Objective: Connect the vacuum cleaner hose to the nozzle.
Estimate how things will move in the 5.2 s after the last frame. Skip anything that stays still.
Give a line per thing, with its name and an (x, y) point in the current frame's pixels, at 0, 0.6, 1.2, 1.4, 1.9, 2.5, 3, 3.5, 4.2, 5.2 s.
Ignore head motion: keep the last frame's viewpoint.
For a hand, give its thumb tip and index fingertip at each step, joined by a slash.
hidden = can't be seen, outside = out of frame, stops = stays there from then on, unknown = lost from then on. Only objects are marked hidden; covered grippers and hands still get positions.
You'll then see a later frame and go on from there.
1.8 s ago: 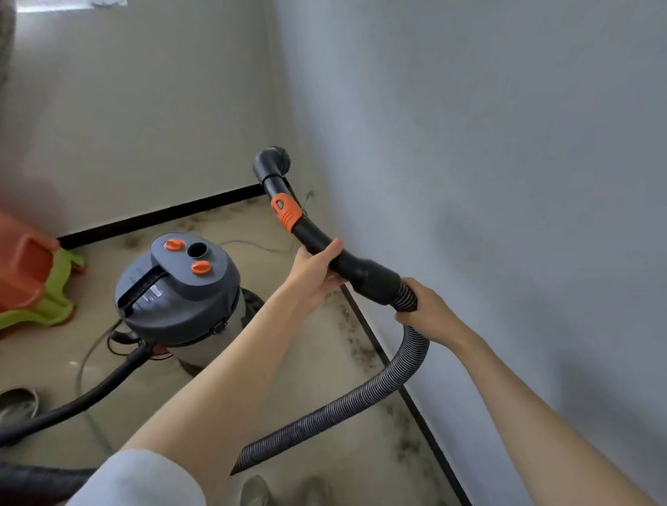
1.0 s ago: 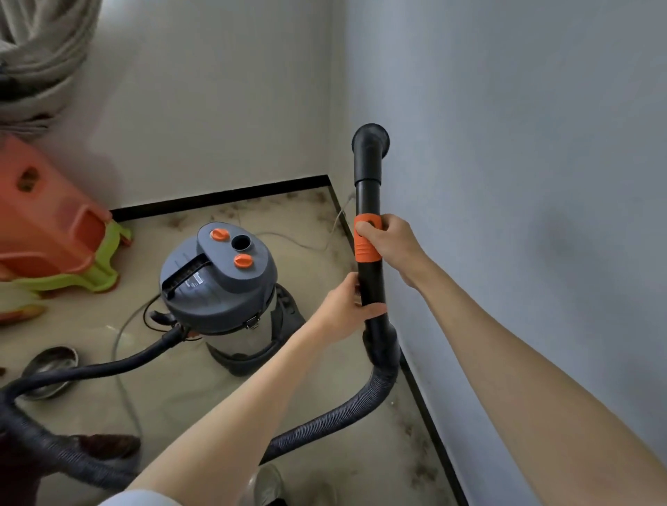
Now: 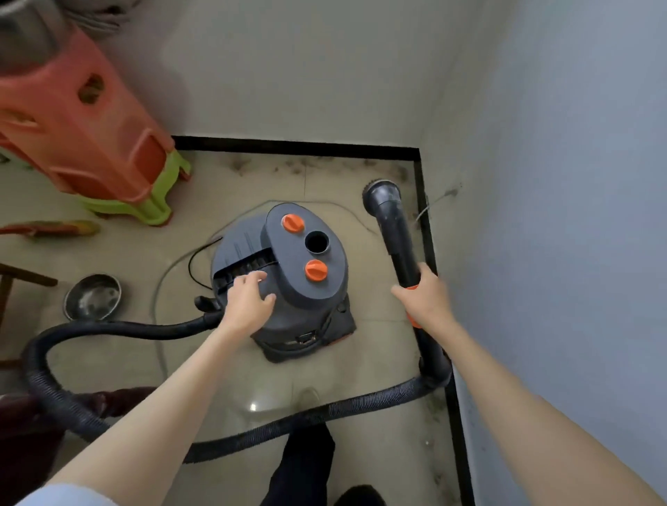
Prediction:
black vacuum hose wand with orange collar and brush nozzle: (409, 276) (338, 235) (341, 244) (345, 250) (335, 254) (334, 253) (335, 253) (343, 265) (314, 282) (394, 264)
gray canister vacuum cleaner with orange knobs: (283, 280) (274, 268) (279, 289) (277, 299) (268, 305) (266, 309) (267, 311) (274, 310) (253, 324) (242, 324)
left hand: (271, 292)/(263, 272) (265, 262)/(248, 248) (266, 285)/(252, 271) (260, 302)/(246, 285) (292, 243)/(278, 254) (286, 241)/(286, 261) (285, 240)/(286, 262) (267, 289)/(259, 274) (234, 306)/(228, 286) (340, 306)/(338, 296)
right hand: (392, 284)/(404, 270) (326, 249)/(331, 246) (331, 260)/(338, 259) (334, 266)/(338, 268) (323, 268)/(322, 267) (322, 266)/(321, 267) (322, 267)/(322, 267) (333, 283)/(338, 280) (302, 300)/(310, 297) (369, 241)/(380, 247)

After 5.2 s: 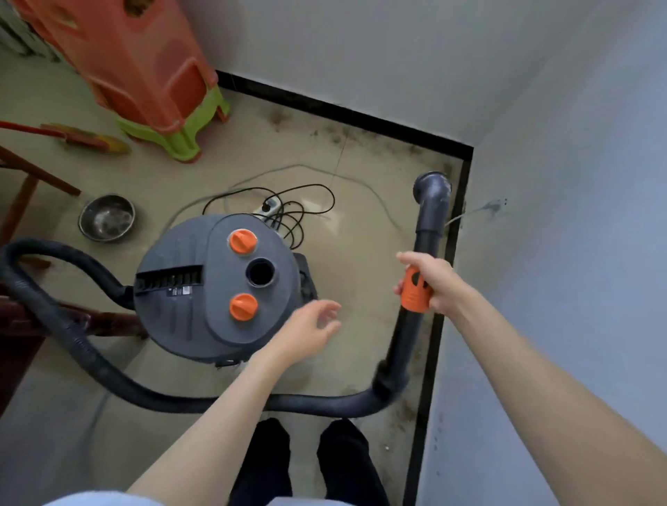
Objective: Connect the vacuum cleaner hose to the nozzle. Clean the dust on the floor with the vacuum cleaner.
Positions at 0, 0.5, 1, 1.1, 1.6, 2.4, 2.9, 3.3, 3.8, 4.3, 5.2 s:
black vacuum hose wand with orange collar and brush nozzle: (415, 295) (497, 226) (454, 87) (450, 60) (509, 9) outside outside (419, 1) (342, 71) (301, 115) (290, 149)
left hand: (338, 322)/(340, 308) (443, 371)/(428, 323) (401, 353)/(376, 302) (362, 361)/(343, 314) (236, 334)/(200, 296) (286, 99)/(301, 20) (264, 40)/(270, 2) (284, 76)/(286, 57) (290, 112)/(291, 112) (301, 99)/(299, 107) (288, 132)/(288, 139)
right hand: (394, 259)/(405, 270) (509, 137)/(498, 178) (397, 146)/(404, 151) (390, 110)/(399, 118) (425, 29)/(425, 50) outside outside (392, 7)/outside (330, 96)/(333, 87) (300, 133)/(296, 125) (302, 141)/(300, 145)

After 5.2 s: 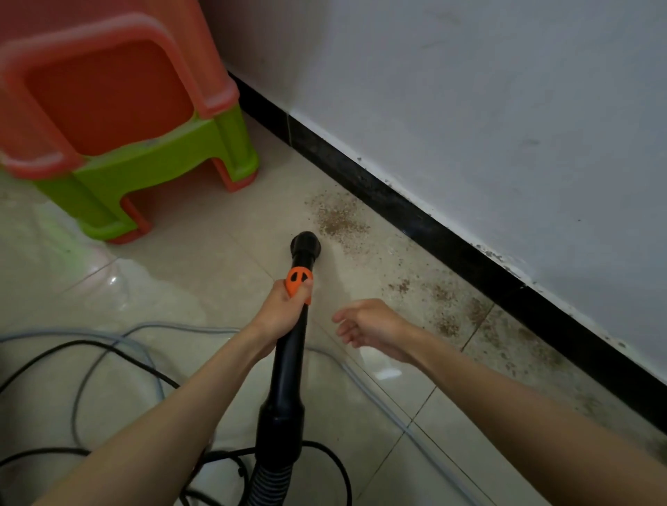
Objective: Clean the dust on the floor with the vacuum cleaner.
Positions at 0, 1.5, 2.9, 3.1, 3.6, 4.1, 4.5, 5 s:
black vacuum hose wand with orange collar and brush nozzle: (295, 323) (285, 253) (329, 263) (313, 259) (302, 272) (327, 279) (274, 266) (319, 295)
left hand: (312, 277)/(306, 294) (303, 245)/(300, 236) (343, 228)/(343, 242) (327, 223)/(324, 236) (311, 236)/(311, 249) (339, 241)/(335, 251) (273, 224)/(275, 238) (322, 254)/(318, 264)
right hand: (339, 318)/(330, 321) (314, 233)/(306, 234) (301, 280)/(313, 296) (294, 272)/(302, 287) (287, 288)/(292, 304) (313, 292)/(314, 306) (263, 277)/(271, 294) (307, 313)/(308, 329)

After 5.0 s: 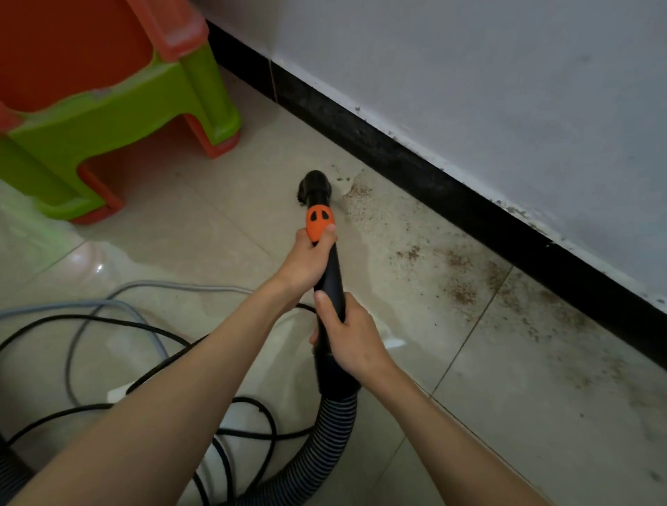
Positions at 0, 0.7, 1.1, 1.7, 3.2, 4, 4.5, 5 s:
black vacuum hose wand with orange collar and brush nozzle: (327, 268) (346, 236) (355, 231) (357, 244) (378, 282) (414, 282) (397, 304) (385, 361)
left hand: (329, 220)/(323, 234) (345, 192)/(342, 207) (354, 191)/(360, 205) (360, 198)/(363, 218) (383, 236)/(383, 250) (422, 240)/(423, 260) (406, 256)/(406, 275) (393, 305)/(392, 323)
right hand: (316, 290)/(318, 309) (334, 252)/(343, 272) (343, 249)/(354, 266) (344, 264)/(353, 283) (366, 303)/(370, 320) (401, 301)/(405, 321) (382, 327)/(384, 346) (370, 393)/(370, 404)

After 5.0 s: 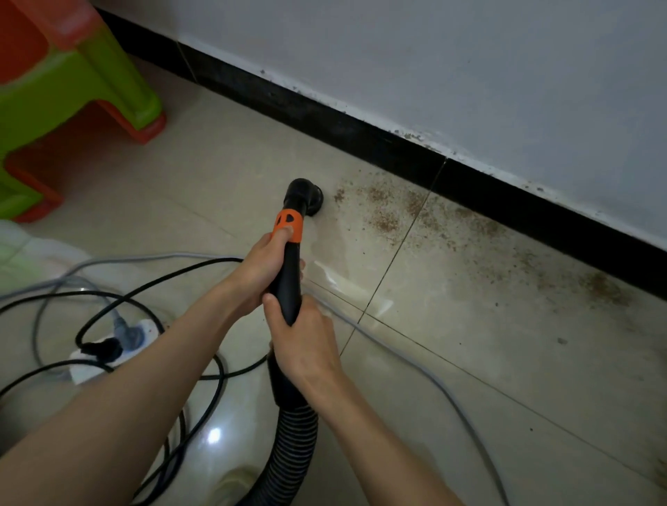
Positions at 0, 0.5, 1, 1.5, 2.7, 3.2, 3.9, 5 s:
black vacuum hose wand with orange collar and brush nozzle: (289, 271) (326, 298) (231, 310) (315, 288) (351, 232) (359, 233) (364, 249) (342, 307)
left hand: (292, 226)/(298, 244) (328, 251)/(330, 262) (224, 264)/(236, 281) (314, 244)/(319, 260) (349, 194)/(356, 212) (361, 193)/(370, 216) (367, 206)/(376, 233) (347, 262)/(353, 283)
right hand: (267, 290)/(280, 307) (307, 322)/(316, 339) (211, 338)/(232, 349) (297, 310)/(309, 325) (338, 251)/(354, 264) (342, 249)/(357, 267) (344, 264)/(359, 283) (324, 332)/(338, 351)

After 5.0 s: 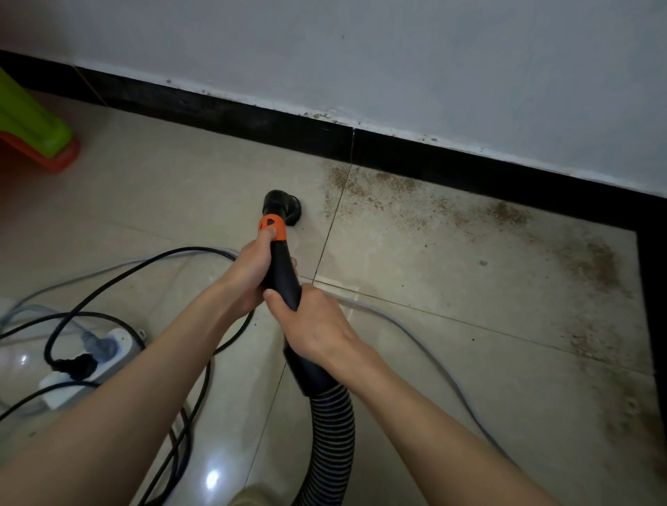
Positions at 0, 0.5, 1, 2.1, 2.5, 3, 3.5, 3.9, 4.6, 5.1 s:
black vacuum hose wand with orange collar and brush nozzle: (280, 266) (302, 281) (293, 245) (334, 215) (338, 237) (345, 267) (357, 278) (337, 294) (406, 340) (407, 323)
left hand: (278, 227)/(289, 246) (296, 241)/(310, 262) (286, 211)/(301, 229) (328, 181)/(340, 201) (332, 202)/(345, 223) (336, 227)/(349, 247) (350, 239)/(362, 258) (327, 255)/(340, 274) (391, 294)/(400, 310) (391, 281)/(401, 300)
right hand: (264, 285)/(285, 306) (284, 307)/(305, 320) (283, 265)/(306, 274) (323, 228)/(342, 242) (327, 255)/(347, 269) (335, 288)/(358, 301) (348, 305)/(369, 315) (328, 323)/(352, 338) (399, 378)/(413, 393) (400, 357)/(417, 361)

